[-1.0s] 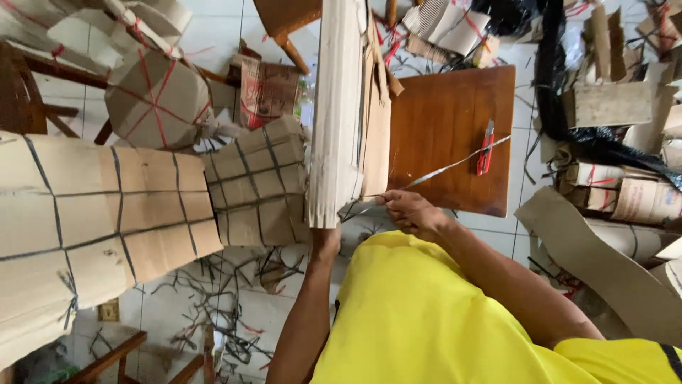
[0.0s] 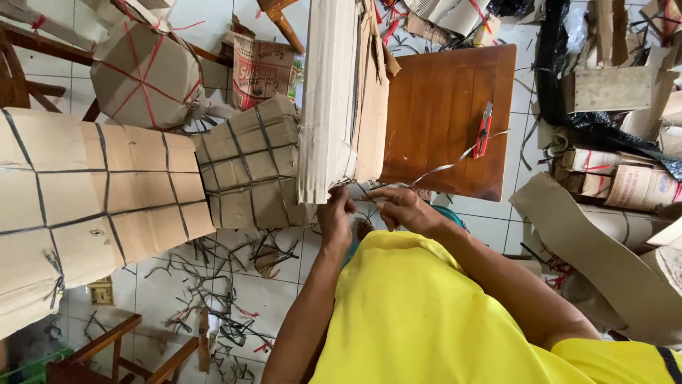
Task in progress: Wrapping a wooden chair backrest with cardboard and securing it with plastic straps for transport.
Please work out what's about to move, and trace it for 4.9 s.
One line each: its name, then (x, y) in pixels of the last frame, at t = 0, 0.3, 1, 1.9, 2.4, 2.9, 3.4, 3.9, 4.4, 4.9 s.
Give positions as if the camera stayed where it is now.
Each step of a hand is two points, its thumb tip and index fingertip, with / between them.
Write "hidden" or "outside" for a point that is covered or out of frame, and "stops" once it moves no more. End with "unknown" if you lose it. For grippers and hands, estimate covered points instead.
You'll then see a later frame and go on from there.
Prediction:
gray-black plastic strap: (410, 185) (402, 181) (401, 191) (407, 179) (411, 188) (410, 183) (417, 185) (380, 204) (421, 163) (444, 163)
left hand: (345, 189)/(350, 199) (347, 199)/(354, 213) (343, 194)/(341, 181) (352, 201)/(351, 203) (354, 207)/(353, 199) (342, 198)/(341, 194) (357, 199)/(350, 201) (327, 205)/(327, 206) (350, 187)/(346, 187) (367, 178)/(373, 180)
right hand: (384, 205)/(368, 198) (373, 211)/(354, 198) (356, 225)/(342, 224) (375, 209)/(361, 194) (363, 216)/(351, 190) (364, 205)/(351, 187) (368, 172)/(367, 184) (371, 133)/(366, 145) (473, 192)/(465, 198) (519, 167)/(515, 169)

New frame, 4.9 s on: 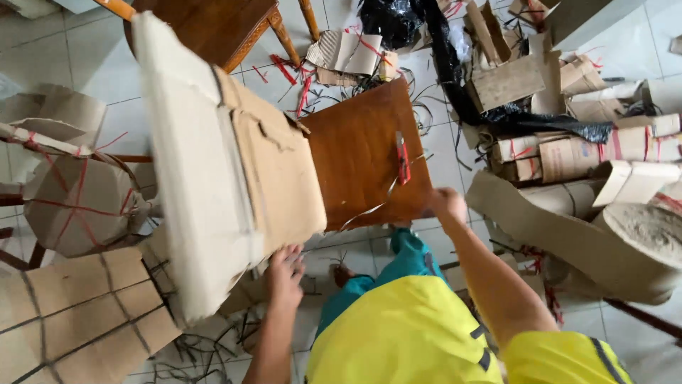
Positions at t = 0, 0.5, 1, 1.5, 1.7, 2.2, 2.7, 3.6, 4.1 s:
red utility knife: (403, 158) (421, 144) (416, 142) (393, 183) (361, 219) (297, 249) (293, 244) (370, 214) (481, 144)
gray-black plastic strap: (357, 217) (398, 182) (387, 191) (370, 214) (354, 239) (364, 227) (363, 225) (394, 184) hidden
left hand: (285, 250)/(292, 249) (288, 246)/(283, 248) (285, 257)/(287, 255) (277, 256)/(280, 256) (274, 260)/(280, 257) (276, 267)/(281, 264) (279, 262)/(287, 262) (320, 286)/(325, 288) (383, 268)/(385, 272)
right hand: (434, 198)/(433, 199) (414, 154)/(428, 147) (410, 143)/(417, 141) (389, 202)/(398, 195) (369, 236)/(358, 223) (304, 256)/(292, 248) (306, 247)/(294, 240) (377, 227)/(369, 218) (486, 160)/(477, 158)

